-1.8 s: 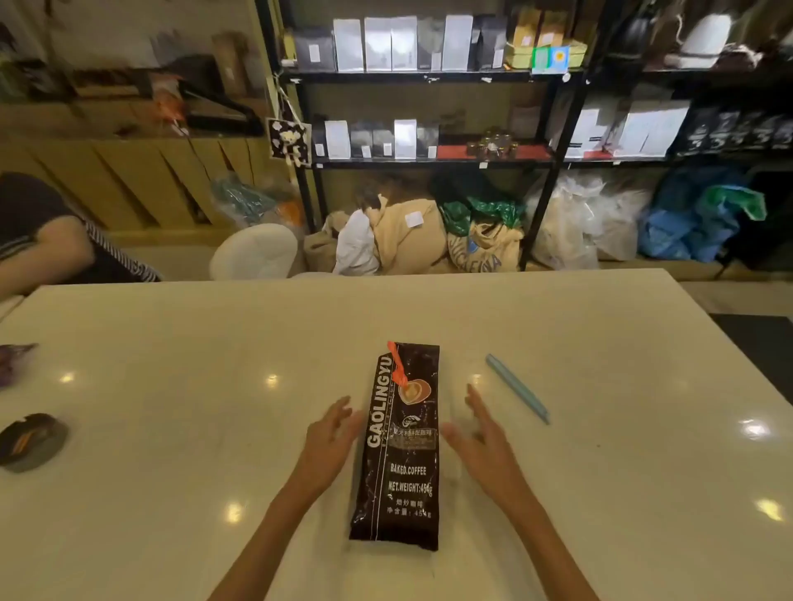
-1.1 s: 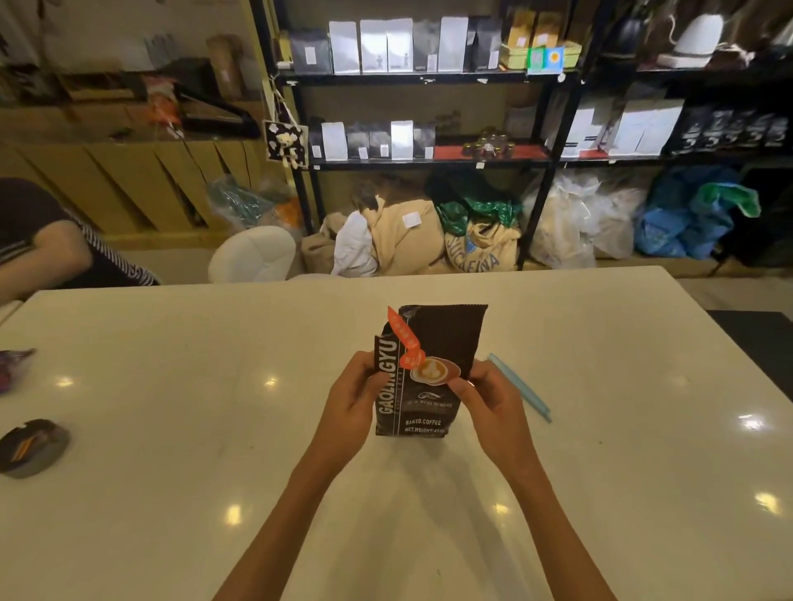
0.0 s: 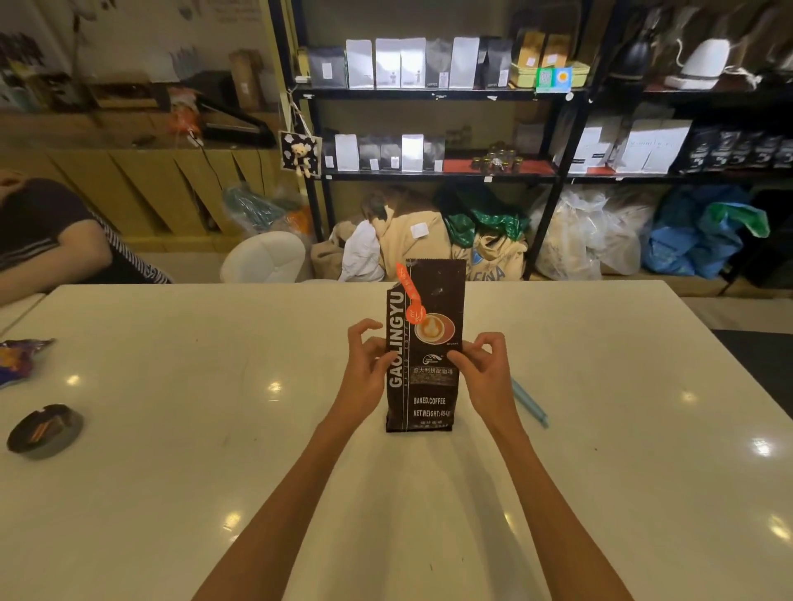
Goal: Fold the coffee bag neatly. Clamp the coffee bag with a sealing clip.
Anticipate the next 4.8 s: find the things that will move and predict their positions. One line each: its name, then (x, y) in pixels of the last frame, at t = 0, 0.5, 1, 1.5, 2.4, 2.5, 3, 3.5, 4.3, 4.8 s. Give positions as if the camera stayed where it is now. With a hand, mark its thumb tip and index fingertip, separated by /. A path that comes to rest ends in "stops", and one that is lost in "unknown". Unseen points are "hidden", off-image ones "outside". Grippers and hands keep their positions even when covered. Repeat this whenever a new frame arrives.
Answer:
dark brown coffee bag: (424, 357) (423, 391) (428, 397) (404, 421) (426, 419) (426, 419) (426, 419) (426, 419) (419, 413) (405, 410)
light blue sealing clip: (527, 399) (527, 399) (527, 399) (515, 386) (436, 366) (445, 355) (428, 402) (431, 401) (489, 381) (469, 374)
left hand: (388, 352)/(383, 327) (395, 360)/(399, 347) (405, 368)/(403, 364) (382, 384)/(371, 359) (419, 387)/(427, 384) (411, 380)/(423, 386) (404, 381)/(421, 394) (405, 378)/(421, 392) (401, 389)/(403, 358) (389, 382)/(377, 358)
right hand: (453, 352)/(470, 344) (459, 358)/(456, 344) (454, 364)/(452, 368) (521, 398)/(528, 388) (438, 371)/(438, 354) (452, 363)/(449, 343) (446, 400)/(432, 384) (434, 403)/(430, 389) (514, 397)/(511, 392) (489, 381)/(486, 378)

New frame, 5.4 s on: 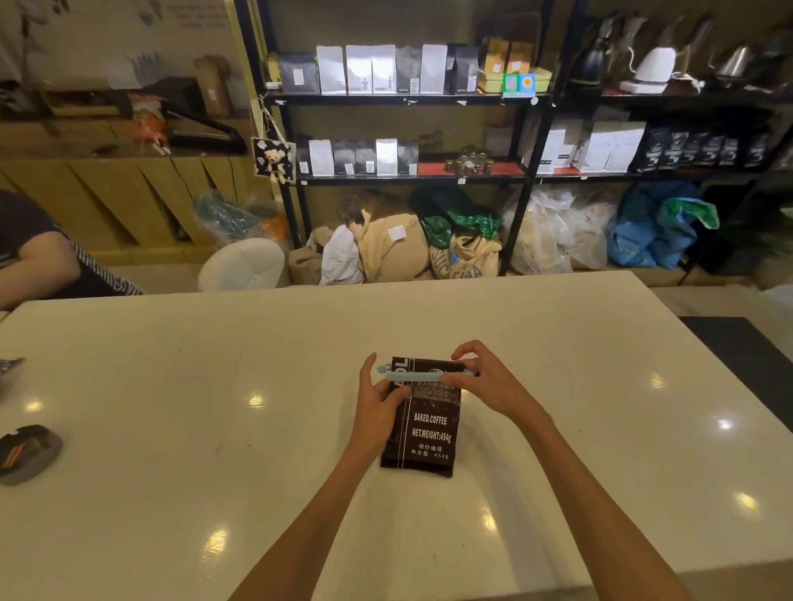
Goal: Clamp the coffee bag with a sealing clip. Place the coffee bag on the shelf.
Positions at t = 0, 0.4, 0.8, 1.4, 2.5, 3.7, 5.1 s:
dark brown coffee bag: (423, 416) (421, 417) (419, 418) (415, 416) (409, 421) (403, 367) outside
light blue sealing clip: (425, 377) (423, 376) (422, 373) (416, 372) (406, 375) (394, 320) outside
left hand: (407, 388)/(379, 355) (405, 386)/(380, 356) (399, 384)/(377, 357) (399, 382)/(392, 366) (380, 375)/(381, 369) (372, 343)/(382, 353) outside
right hand: (442, 376)/(455, 361) (437, 373)/(448, 361) (436, 372)/(447, 361) (428, 369)/(439, 359) (421, 373)/(429, 363) (446, 358)/(425, 368) outside

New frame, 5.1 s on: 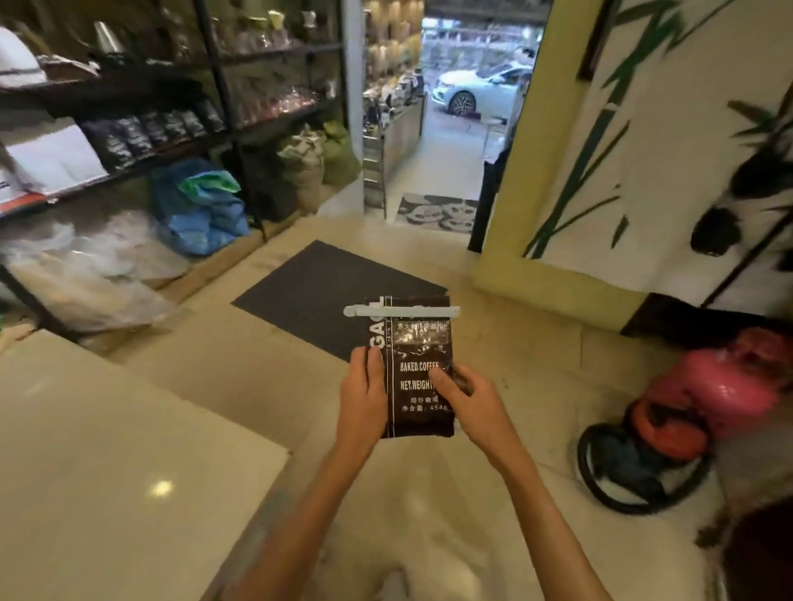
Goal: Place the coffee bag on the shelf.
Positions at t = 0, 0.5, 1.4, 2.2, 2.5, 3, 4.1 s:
dark brown coffee bag: (413, 367) (408, 206) (49, 151) outside outside outside outside
light blue sealing clip: (403, 311) (395, 175) (6, 124) outside outside outside outside
left hand: (377, 350)/(389, 356) (385, 202)/(392, 204) (47, 151)/(24, 154) outside outside outside outside
right hand: (428, 371)/(425, 363) (419, 200)/(416, 205) (62, 146)/(57, 146) outside outside outside outside

